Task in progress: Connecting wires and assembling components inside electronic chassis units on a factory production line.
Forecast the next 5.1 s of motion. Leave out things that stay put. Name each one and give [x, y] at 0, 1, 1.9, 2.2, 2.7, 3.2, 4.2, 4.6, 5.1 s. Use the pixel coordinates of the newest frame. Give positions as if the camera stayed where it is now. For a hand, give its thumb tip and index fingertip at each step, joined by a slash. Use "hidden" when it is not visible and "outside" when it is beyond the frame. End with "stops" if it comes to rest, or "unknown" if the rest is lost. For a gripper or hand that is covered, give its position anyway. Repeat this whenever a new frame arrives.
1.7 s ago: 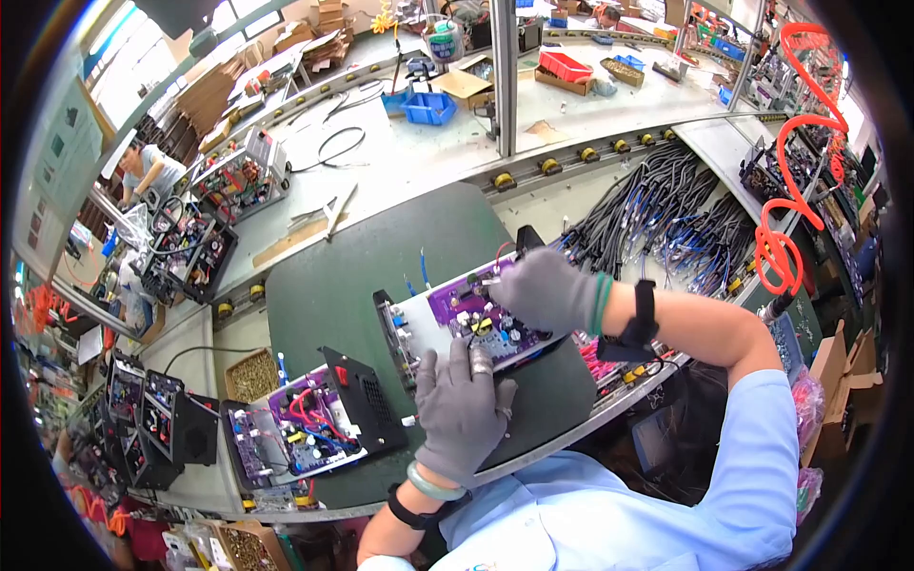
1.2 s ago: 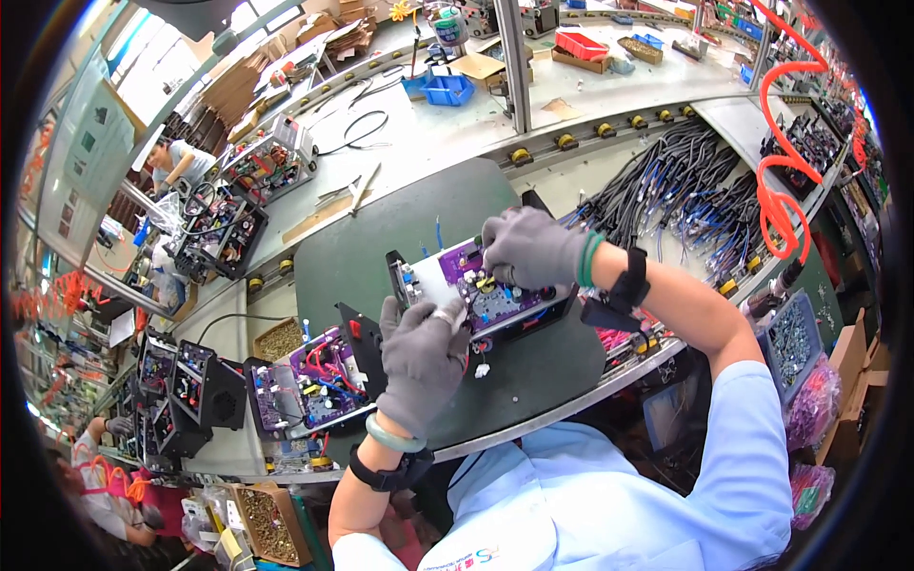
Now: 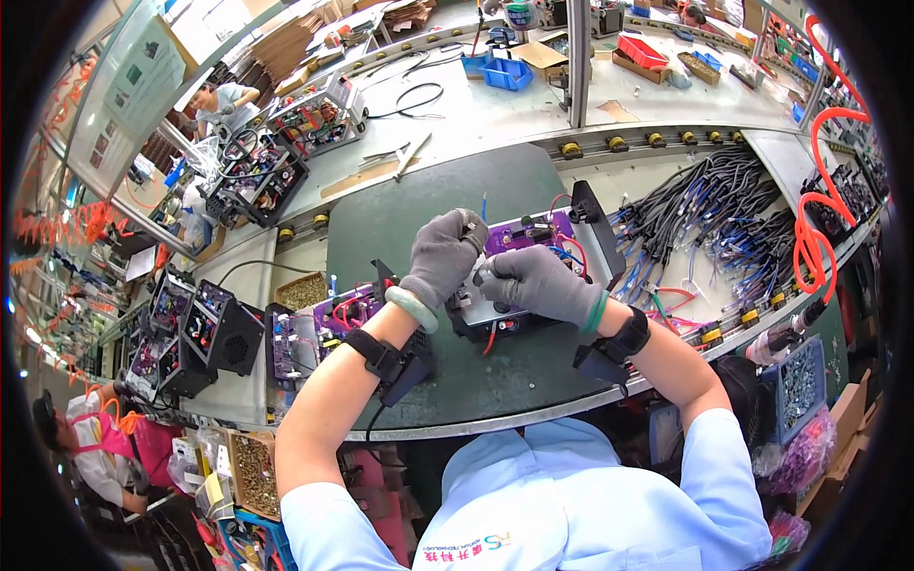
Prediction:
twisted red-black wire with white plug: [478, 257] [478, 259] [454, 257] [465, 256] [456, 261] [453, 267] hidden hidden hidden
left hand: [482, 227]/[478, 231] [476, 223]/[475, 229] [462, 253]/[466, 244] [453, 257]/[456, 244] [448, 256]/[453, 264] [448, 262]/[453, 266] [461, 255]/[458, 244] [451, 283]/[441, 245] [452, 282]/[440, 243]
right hand: [481, 288]/[488, 291] [478, 305]/[475, 298] [457, 266]/[461, 264] [469, 263]/[471, 255] [471, 266]/[474, 261] [463, 266]/[468, 265] [467, 267]/[478, 260] [466, 256]/[466, 257] [463, 257]/[470, 260]

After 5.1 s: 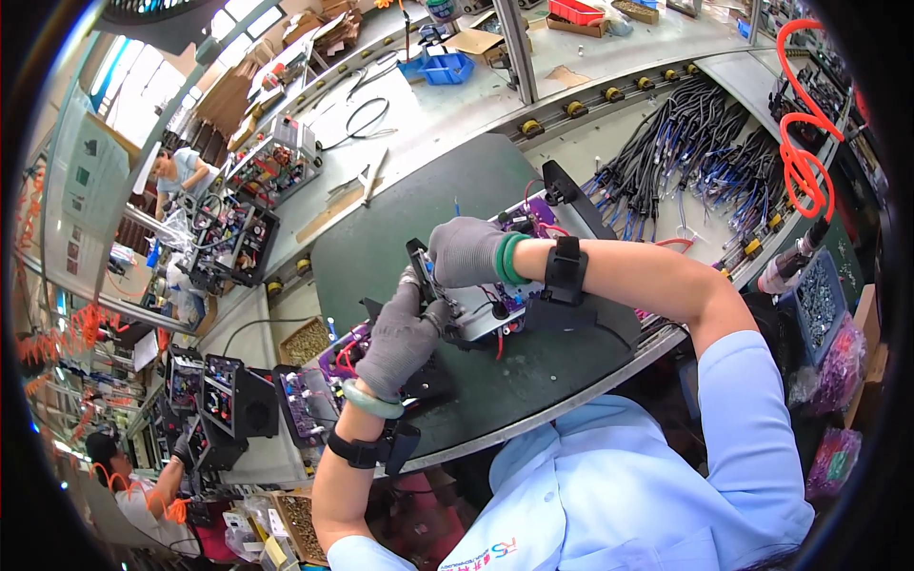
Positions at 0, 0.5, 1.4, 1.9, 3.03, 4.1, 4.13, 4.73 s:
thin dark wire with white connectors: hidden hidden [576, 220] [615, 184] [484, 234] [468, 205] [467, 203] [443, 253]
left hand: [444, 300]/[423, 263] [432, 277]/[413, 264] [443, 322]/[431, 281] [553, 366]/[547, 326] [491, 244]/[486, 244] [510, 240]/[485, 238] [507, 229]/[486, 230] [430, 267]/[429, 261]
right hand: [449, 271]/[457, 271] [561, 147]/[560, 153] [588, 224]/[587, 223] [619, 194]/[619, 184] [563, 225]/[555, 219] [560, 224]/[554, 218] [560, 224]/[554, 216] [451, 265]/[448, 261]

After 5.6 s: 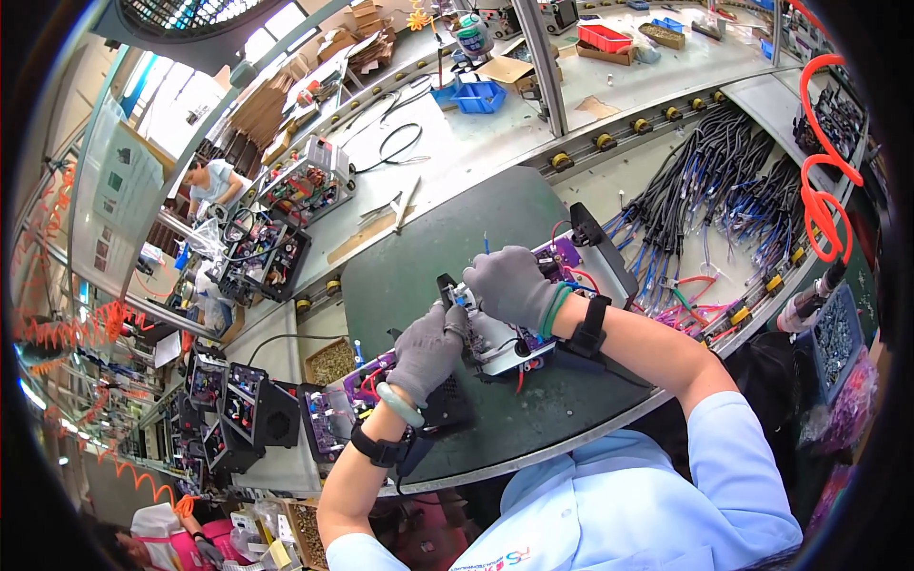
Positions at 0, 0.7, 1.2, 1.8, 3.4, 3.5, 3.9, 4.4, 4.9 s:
red wire with pink terminal sleeves: hidden hidden hidden [660, 273] [467, 292] [473, 289] [526, 260] [536, 262] [539, 258]
left hand: [458, 311]/[446, 318] [433, 307]/[439, 304] [483, 447]/[476, 407] [460, 487]/[460, 464] [517, 310]/[524, 314] [518, 299]/[524, 302] [545, 279]/[546, 278] stops
right hand: [480, 288]/[482, 287] [482, 319]/[476, 300] [659, 335]/[654, 322] [673, 289]/[677, 281] [572, 262]/[569, 256] [570, 266]/[567, 260] [568, 262]/[568, 257] [582, 272]/[579, 266] [582, 279]/[572, 273]

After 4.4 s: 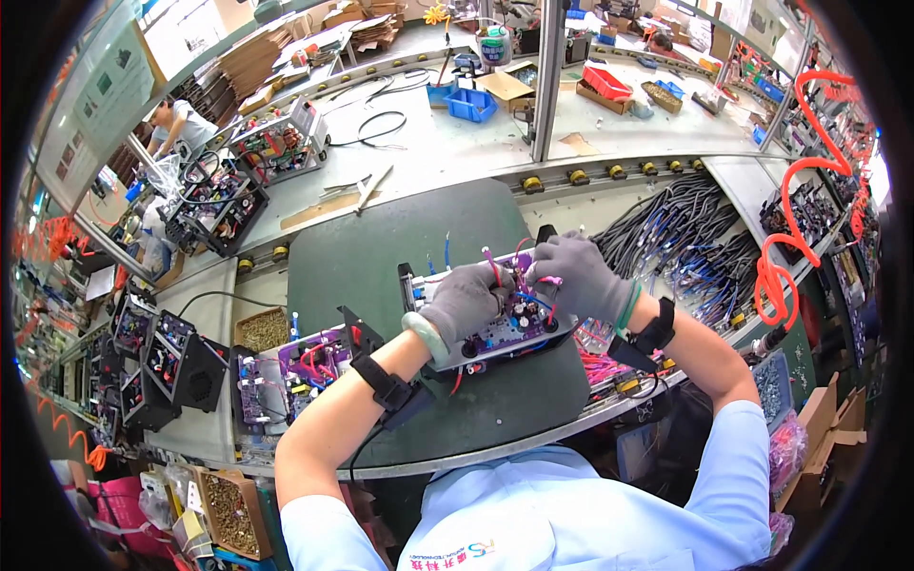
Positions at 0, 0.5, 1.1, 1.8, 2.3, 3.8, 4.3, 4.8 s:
red wire with pink terminal sleeves: [496, 271] [500, 268] [501, 277] [486, 262] [511, 265] [525, 258] [523, 261] [540, 251]
left hand: [504, 292]/[508, 289] [506, 291]/[508, 287] [505, 301]/[503, 297] [503, 284]/[495, 288] [510, 288]/[508, 285] [500, 298]/[502, 290] [499, 296]/[507, 289] [554, 264]/[547, 269]
right hand: [537, 290]/[537, 283] [536, 296]/[529, 288] [545, 301]/[534, 293] [528, 298]/[525, 293] [528, 274]/[527, 270] [525, 266]/[527, 267] [533, 263]/[528, 262] [557, 252]/[560, 245]

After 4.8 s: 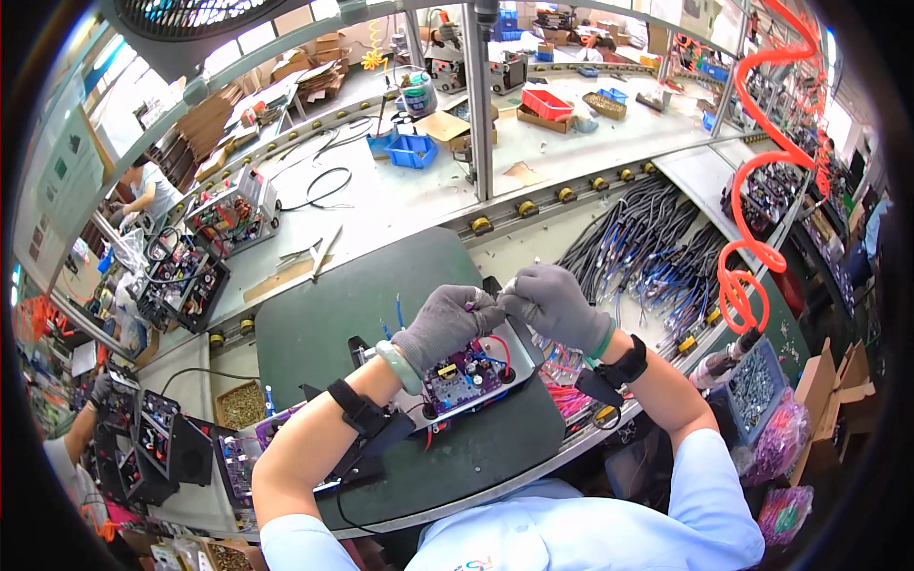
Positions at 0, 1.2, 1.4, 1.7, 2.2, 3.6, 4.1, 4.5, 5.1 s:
red wire with pink terminal sleeves: [486, 304] [506, 321] [488, 329] [492, 331] [489, 309] [461, 318] [462, 330] [458, 337] [466, 337]
left hand: [503, 314]/[497, 319] [484, 326]/[478, 324] [475, 330]/[468, 328] [480, 336]/[475, 329] [482, 320]/[476, 318] [475, 320]/[469, 327] [484, 323]/[476, 328] [468, 315]/[464, 316] [476, 319]/[473, 318]
right hand: [501, 304]/[505, 295] [512, 314]/[505, 299] [508, 315]/[502, 297] [508, 317]/[505, 302] [506, 311]/[506, 299] [509, 319]/[507, 300] stops

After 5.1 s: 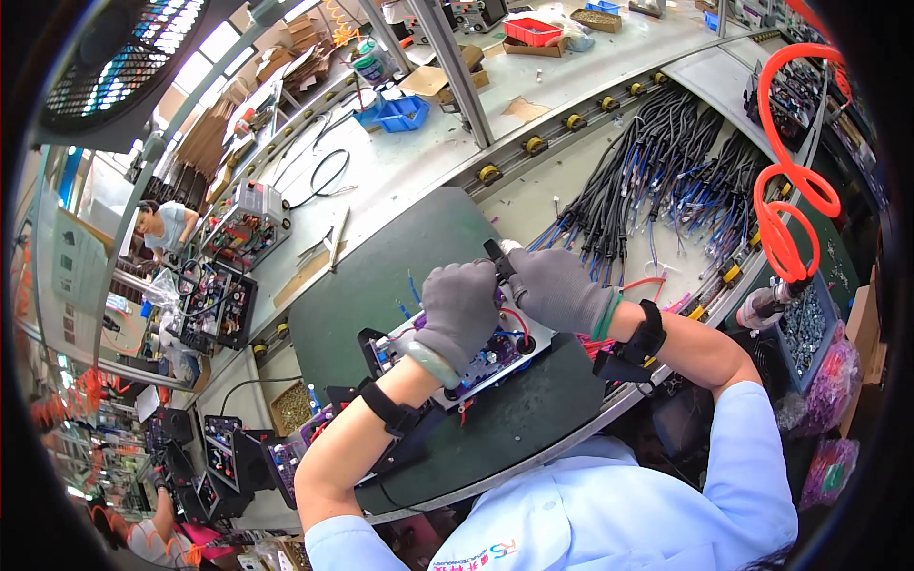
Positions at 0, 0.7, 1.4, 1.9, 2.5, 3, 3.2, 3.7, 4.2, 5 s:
open black chassis with purple circuit board: [308, 440] [308, 440] [308, 440] [347, 432] [361, 454] [323, 489] [330, 477] [339, 472] [330, 491] [330, 491]
black power cord with blue and brown leads: hidden hidden [574, 214] [442, 494] [381, 464] [384, 462] [394, 458] [405, 458] [364, 484] [377, 473]
left hand: [488, 285]/[484, 285] [484, 297]/[474, 292] [285, 497]/[275, 488] [356, 482]/[357, 477] [359, 490]/[343, 480] [328, 504]/[304, 493] [386, 475]/[376, 458] [402, 482]/[392, 470] [320, 499]/[322, 492] [340, 442]/[334, 436]
right hand: [518, 282]/[514, 249] [510, 277]/[506, 252] [568, 185]/[577, 183] [509, 516]/[494, 519] [407, 467]/[393, 454] [414, 455]/[411, 448] [419, 450]/[419, 441] [432, 454]/[427, 444] [387, 460]/[367, 444] [346, 437]/[333, 425]

